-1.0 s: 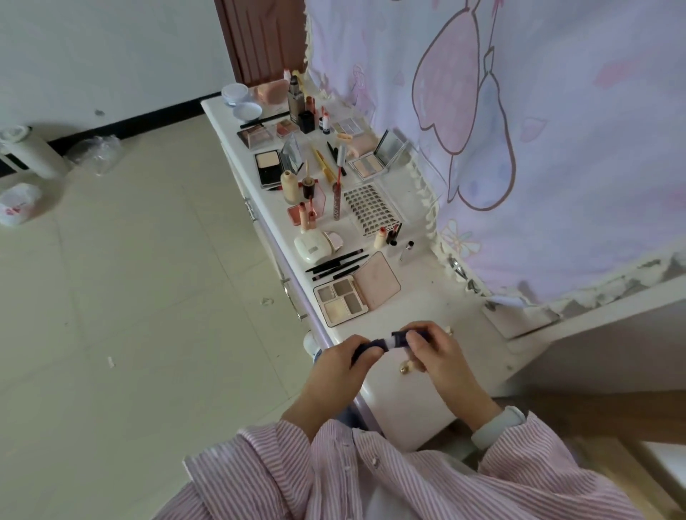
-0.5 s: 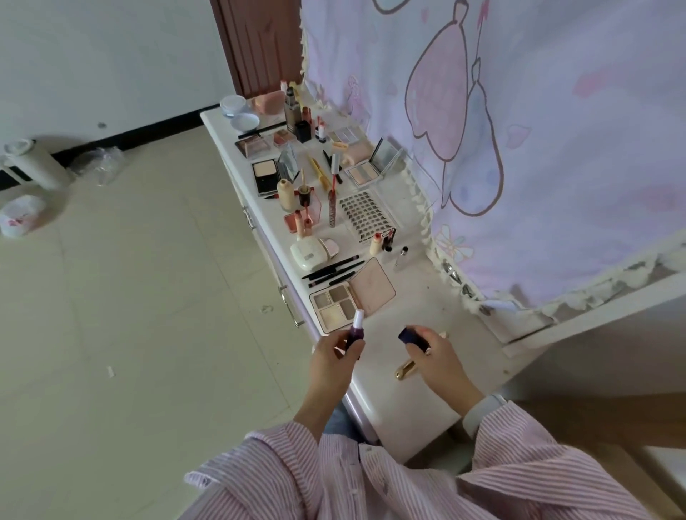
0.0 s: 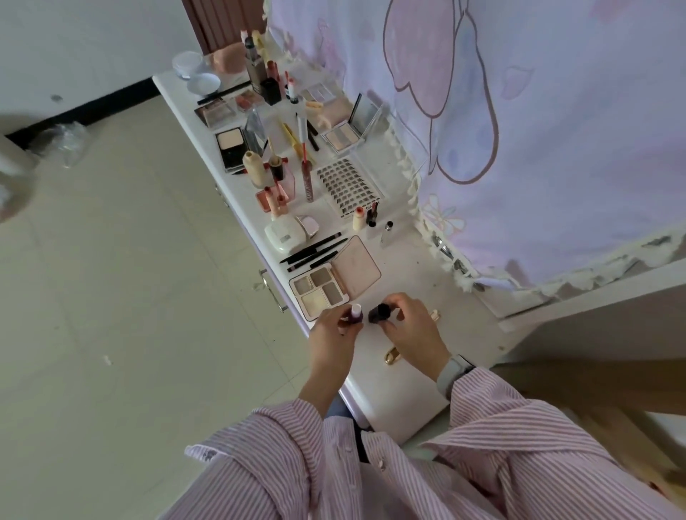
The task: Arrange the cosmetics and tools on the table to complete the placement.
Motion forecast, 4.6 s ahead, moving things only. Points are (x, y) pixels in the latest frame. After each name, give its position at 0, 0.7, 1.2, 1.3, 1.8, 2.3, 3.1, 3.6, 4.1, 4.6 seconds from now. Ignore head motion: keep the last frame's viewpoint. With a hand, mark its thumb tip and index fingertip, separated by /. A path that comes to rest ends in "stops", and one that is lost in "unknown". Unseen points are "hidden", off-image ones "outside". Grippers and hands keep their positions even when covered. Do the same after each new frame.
gold mascara tube: (398, 351) (409, 343) (396, 366) (398, 362) (385, 361) (399, 346) (389, 333) (365, 332) (391, 318) (424, 268)
left hand: (359, 321)/(359, 309) (351, 332)/(341, 308) (387, 369)/(383, 351) (387, 364)/(383, 368) (363, 353)/(354, 387) (380, 346)/(370, 369) (368, 340)/(369, 329) (344, 349)/(344, 337) (377, 339)/(376, 327) (358, 350)/(338, 318)
right hand: (379, 316)/(378, 306) (428, 338)/(406, 319) (402, 359)/(393, 361) (415, 330)/(408, 350) (394, 329)/(385, 348) (418, 320)/(404, 323) (392, 308)/(405, 319) (390, 313)/(388, 312) (384, 332)/(381, 328) (411, 278)/(416, 268)

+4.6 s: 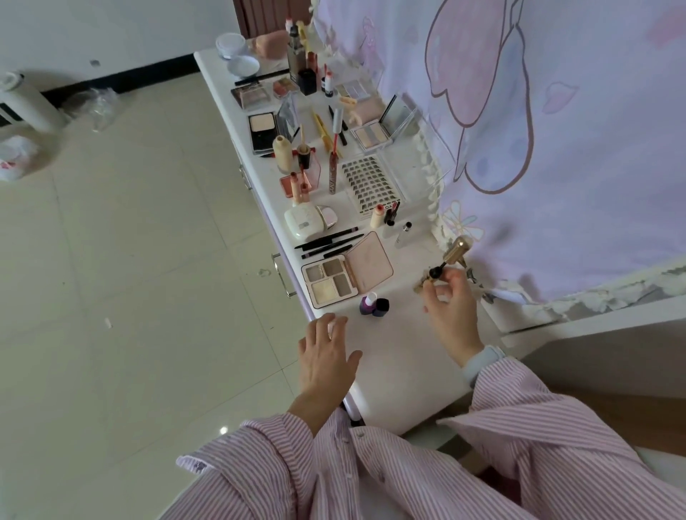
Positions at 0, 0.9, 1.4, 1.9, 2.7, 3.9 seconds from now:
gold mascara tube: (437, 271) (414, 253) (383, 245) (382, 246) (425, 255) (425, 255)
right hand: (422, 280)/(429, 271) (407, 266)/(411, 260) (388, 270)/(398, 259) (394, 269)/(398, 269) (410, 268)/(413, 268) (406, 271)/(411, 267)

